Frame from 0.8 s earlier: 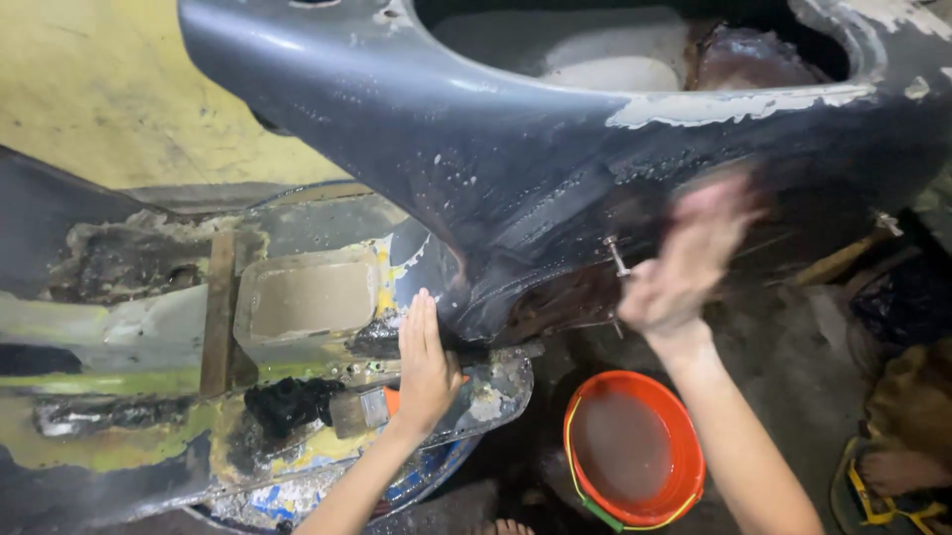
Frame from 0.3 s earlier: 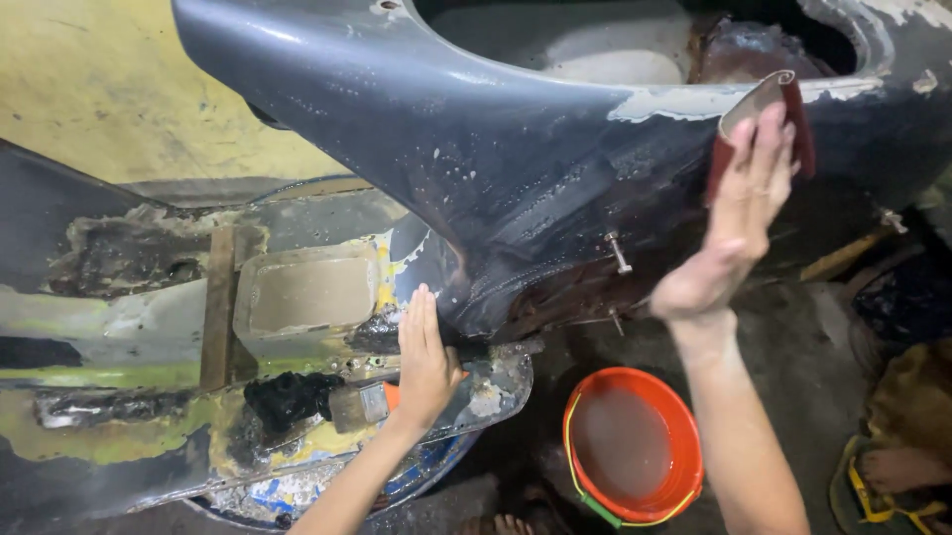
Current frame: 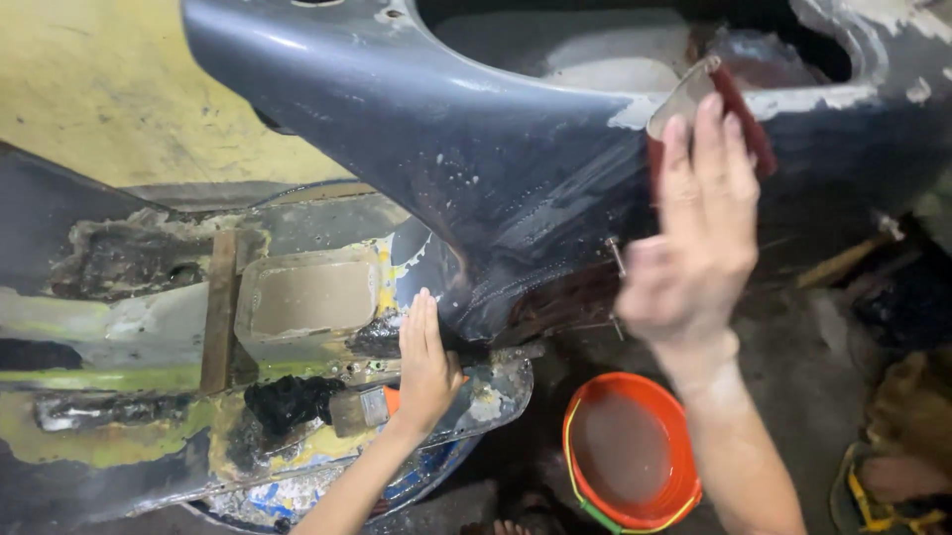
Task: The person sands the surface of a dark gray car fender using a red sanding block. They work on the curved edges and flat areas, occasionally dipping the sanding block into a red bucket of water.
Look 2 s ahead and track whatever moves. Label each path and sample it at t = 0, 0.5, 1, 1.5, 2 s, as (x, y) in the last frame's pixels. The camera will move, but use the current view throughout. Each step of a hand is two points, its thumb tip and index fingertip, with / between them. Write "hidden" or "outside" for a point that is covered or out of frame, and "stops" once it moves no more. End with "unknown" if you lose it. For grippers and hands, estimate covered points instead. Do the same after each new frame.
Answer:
red sanding block: (708, 128) (572, 167) (413, 189) (377, 70) (379, 79)
right hand: (623, 248)/(641, 131) (460, 269)/(504, 177) (373, 259)/(369, 189) (313, 178)/(313, 94) (326, 186)/(304, 108)

